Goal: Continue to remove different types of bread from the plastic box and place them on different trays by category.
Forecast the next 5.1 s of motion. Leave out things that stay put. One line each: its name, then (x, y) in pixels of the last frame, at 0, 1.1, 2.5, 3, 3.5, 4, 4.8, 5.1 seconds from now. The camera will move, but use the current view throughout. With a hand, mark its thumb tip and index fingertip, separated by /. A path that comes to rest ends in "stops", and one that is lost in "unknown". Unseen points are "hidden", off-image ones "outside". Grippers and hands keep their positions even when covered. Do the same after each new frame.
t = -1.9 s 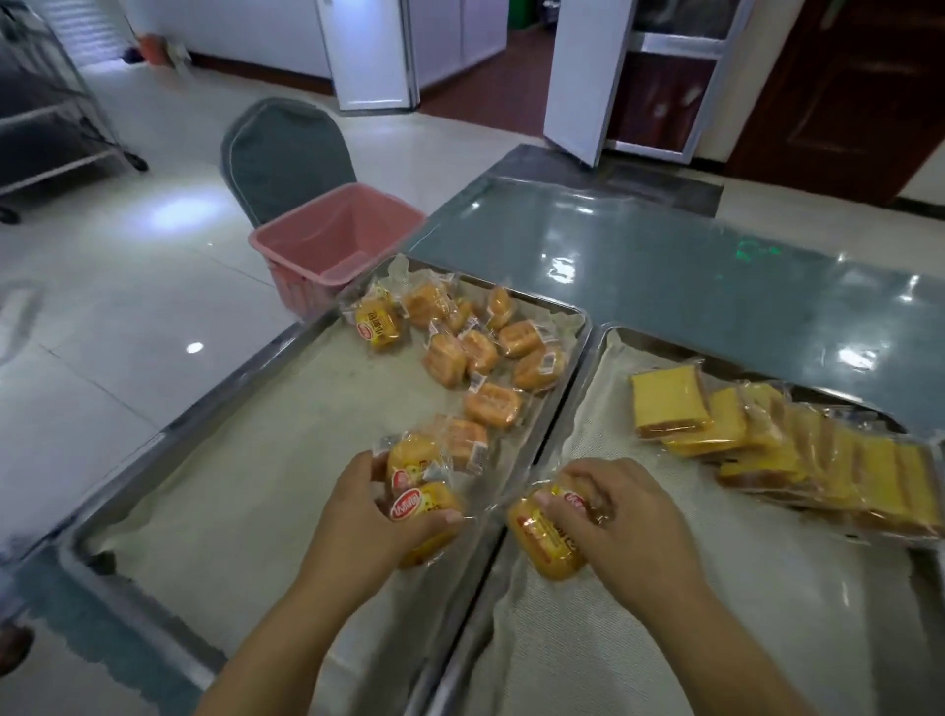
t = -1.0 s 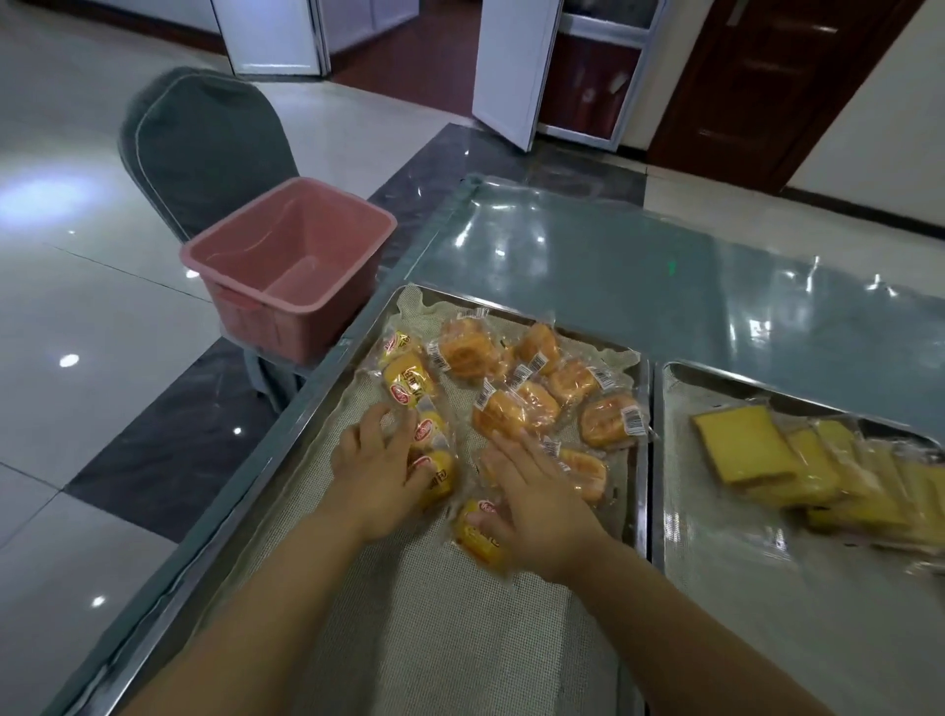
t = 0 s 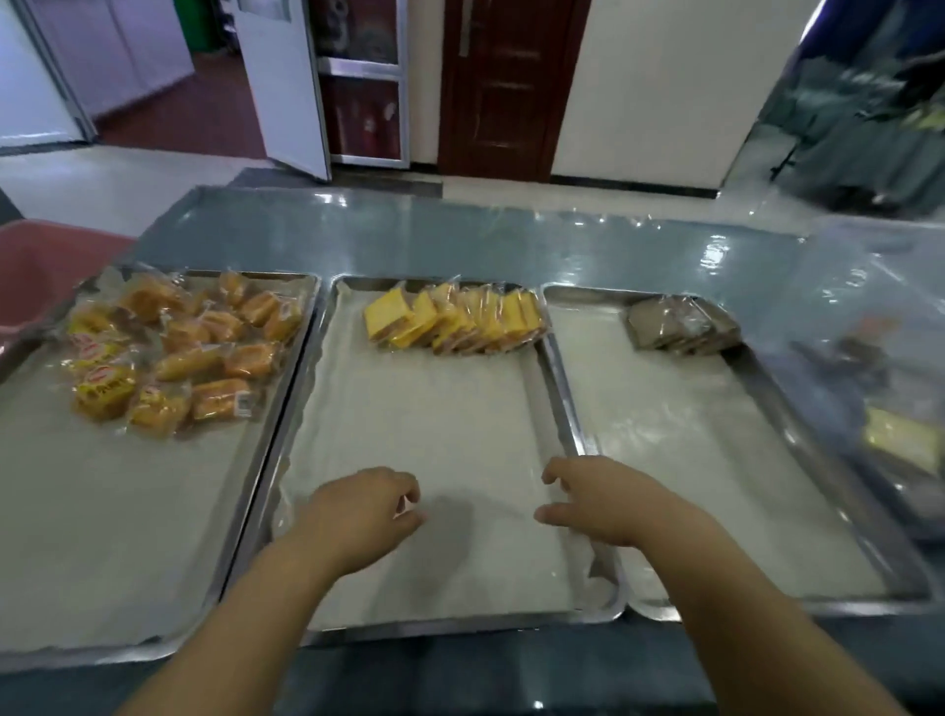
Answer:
wrapped brown bread slice: hidden (929, 385) (929, 385) (929, 385) (924, 388) (853, 348) (850, 369) (854, 372)
left hand: (432, 502)/(425, 487) outside/(932, 297) outside/(944, 345) outside/(915, 346) (907, 400)/(884, 397) (846, 350)/(813, 337) (871, 374)/(831, 356) (880, 372)/(825, 354)
right hand: (529, 509)/(538, 473) outside outside outside outside outside outside outside

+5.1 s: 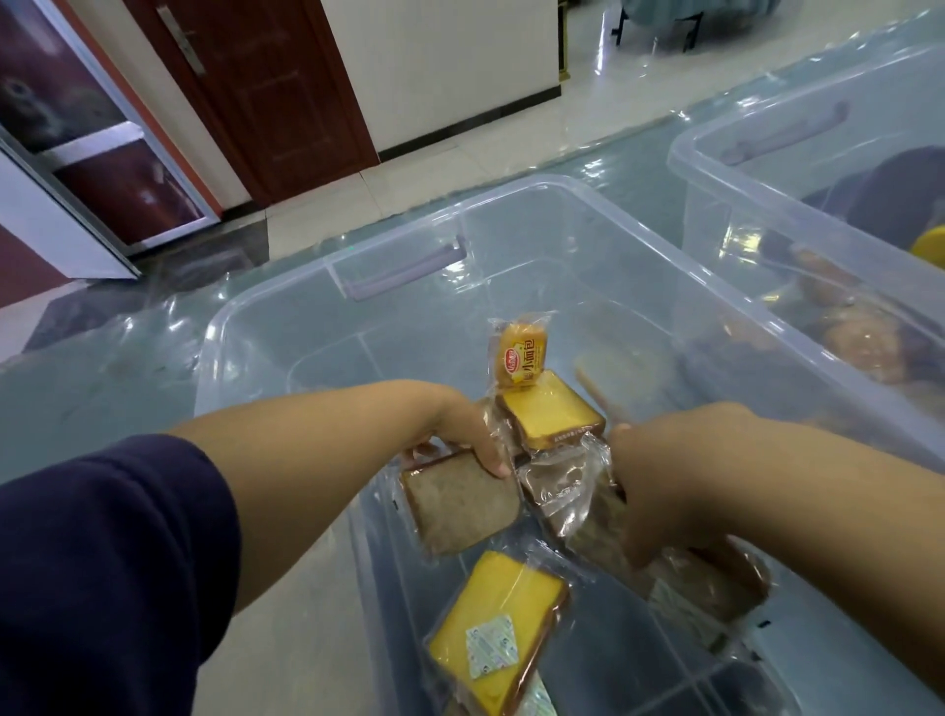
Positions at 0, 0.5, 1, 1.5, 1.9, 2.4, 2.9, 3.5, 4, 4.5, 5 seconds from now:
pair of wrapped brown bread slices: (679, 568) (663, 550) (595, 427) hidden outside (72, 635) (172, 492) (181, 497) (197, 502) stops
wrapped brown bread slice: (461, 500) (463, 510) (359, 437) outside outside outside (118, 531) (102, 538) (110, 539) (119, 541) (127, 542)
wrapped brown bread slice: hidden (475, 420) (334, 305) outside outside outside (101, 522) (76, 539) (82, 541) (88, 544) (94, 546)
left hand: (507, 476)/(467, 440) (494, 461)/(458, 438) (369, 358)/(294, 310) unknown
right hand: (613, 554)/(615, 488) (609, 549)/(621, 491) (573, 419)/(610, 366) unknown

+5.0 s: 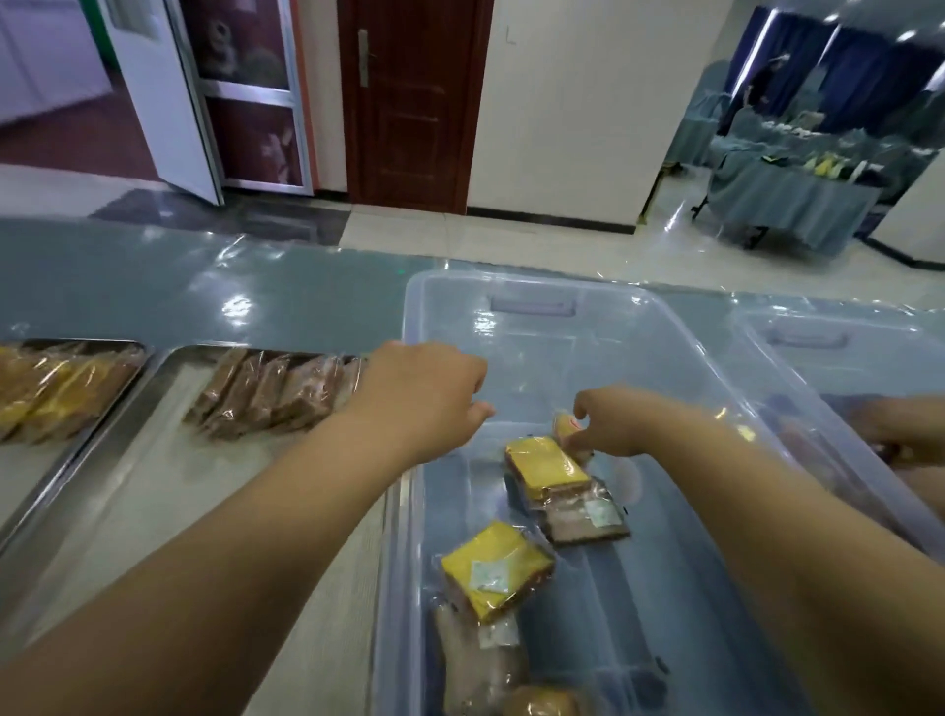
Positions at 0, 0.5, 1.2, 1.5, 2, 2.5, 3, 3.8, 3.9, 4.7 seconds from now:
small bun in yellow wrapper: (570, 433) (565, 430) (549, 482) (572, 660) (558, 678) (564, 675) (639, 501) (654, 520) (655, 518) (644, 519)
small bun in yellow wrapper: (542, 703) (542, 703) (542, 703) (542, 703) (542, 703) (590, 567) (631, 452) hidden hidden hidden
wrapped yellow bread slice: (495, 567) (495, 567) (495, 567) (495, 567) (495, 567) (495, 567) (495, 567) (512, 597) (516, 569) (544, 469)
wrapped yellow bread slice: (545, 465) (545, 465) (545, 465) (545, 465) (545, 465) (545, 465) (545, 465) (545, 465) (545, 465) (566, 455)
left hand: (496, 394)/(475, 377) (449, 414)/(451, 417) (527, 477)/(511, 457) (530, 556)/(499, 552) (529, 532)/(485, 540) (534, 524)/(495, 530) (531, 540)/(522, 499) (531, 599)/(504, 560) (529, 570)/(507, 538) (563, 469)/(522, 447)
right hand: (564, 441)/(581, 415) (549, 435)/(566, 420) (549, 514)/(535, 454) outside/(531, 636) (516, 674)/(511, 693) (528, 683)/(512, 659) (610, 510)/(603, 438) (639, 501)/(662, 438) (637, 500)/(663, 437) (640, 486)/(654, 435)

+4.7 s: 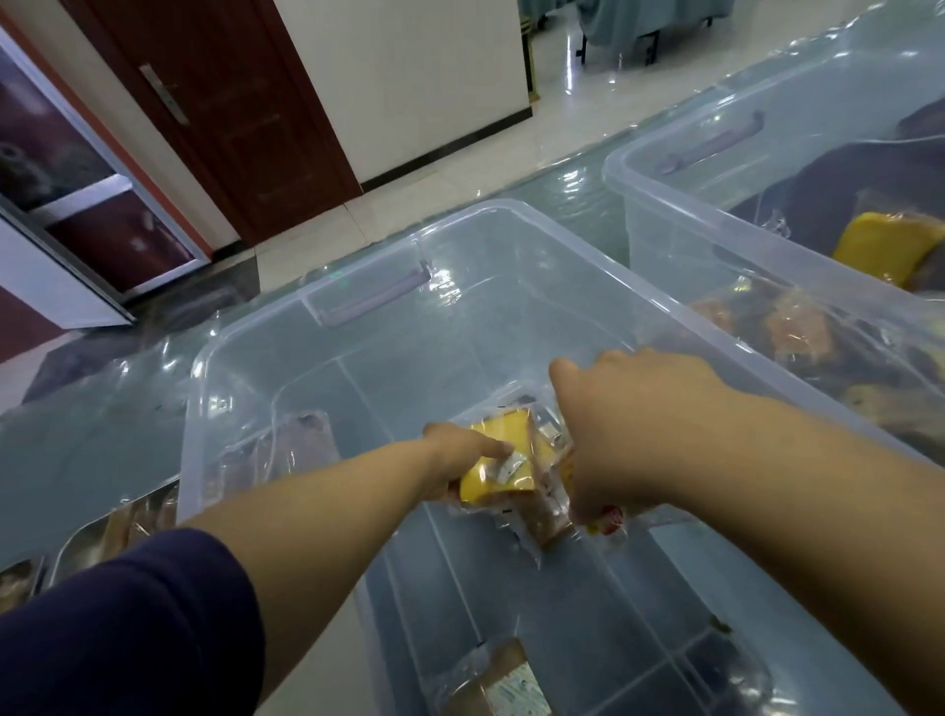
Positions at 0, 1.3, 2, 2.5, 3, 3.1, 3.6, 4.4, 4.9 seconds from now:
small bun in yellow wrapper: (594, 509) hidden outside outside outside outside outside outside outside
wrapped yellow bread slice: (498, 461) outside outside outside outside outside outside stops
wrapped yellow bread slice: (517, 428) outside hidden hidden hidden hidden outside stops
left hand: (515, 452)/(469, 445) outside outside outside outside outside outside outside outside

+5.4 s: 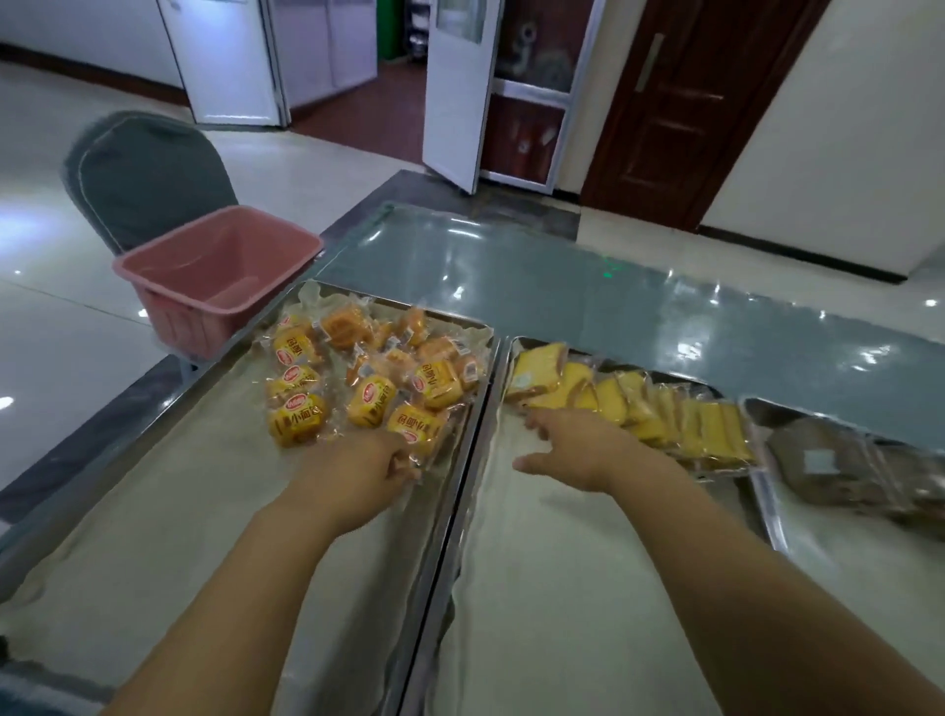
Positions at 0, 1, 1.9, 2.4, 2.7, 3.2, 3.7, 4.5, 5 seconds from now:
left hand: (417, 466)/(407, 467) outside outside outside outside outside outside outside outside
right hand: (512, 460)/(524, 420) outside outside outside outside outside outside outside outside

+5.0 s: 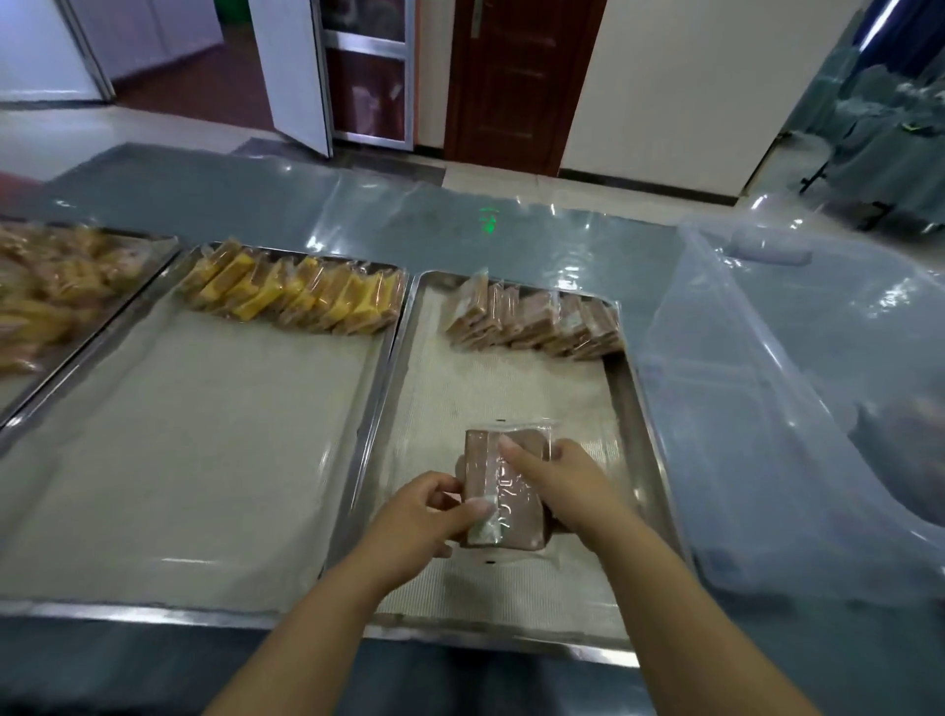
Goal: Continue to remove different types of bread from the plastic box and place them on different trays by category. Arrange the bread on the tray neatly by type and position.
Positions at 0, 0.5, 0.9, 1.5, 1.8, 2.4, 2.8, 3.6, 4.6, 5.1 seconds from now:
wrapped brown bread slice: (489, 316) (489, 316) (489, 316) (489, 316) (489, 316) (489, 316) (489, 316) (489, 316) (502, 367) (576, 419)
wrapped brown bread slice: (467, 306) (467, 306) (467, 306) (467, 306) (467, 306) (467, 306) (467, 306) (467, 306) (456, 335) (459, 440)
wrapped brown bread slice: (505, 489) (480, 466) (475, 488) (470, 510) (472, 510) (454, 570) (455, 571) hidden hidden (440, 558)
wrapped brown bread slice: (524, 480) (538, 465) (546, 494) (559, 525) (556, 529) (575, 580) (576, 586) hidden hidden (591, 551)
left hand: (492, 500)/(477, 490) (459, 471)/(444, 472) (474, 519)/(469, 494) (471, 536)/(468, 466) (472, 537)/(469, 465) (447, 602)/(461, 517) (459, 587)/(465, 516) (451, 371)/(445, 366) (471, 347)/(447, 312) (443, 469)/(469, 406)
right hand: (494, 440)/(514, 456) (567, 419)/(527, 452) (563, 480)/(585, 487) (563, 520)/(543, 460) (570, 563)/(534, 478) (564, 619)/(574, 531) (573, 622)/(563, 530) (501, 334)/(516, 330) (533, 372)/(526, 355) (611, 441)/(591, 411)

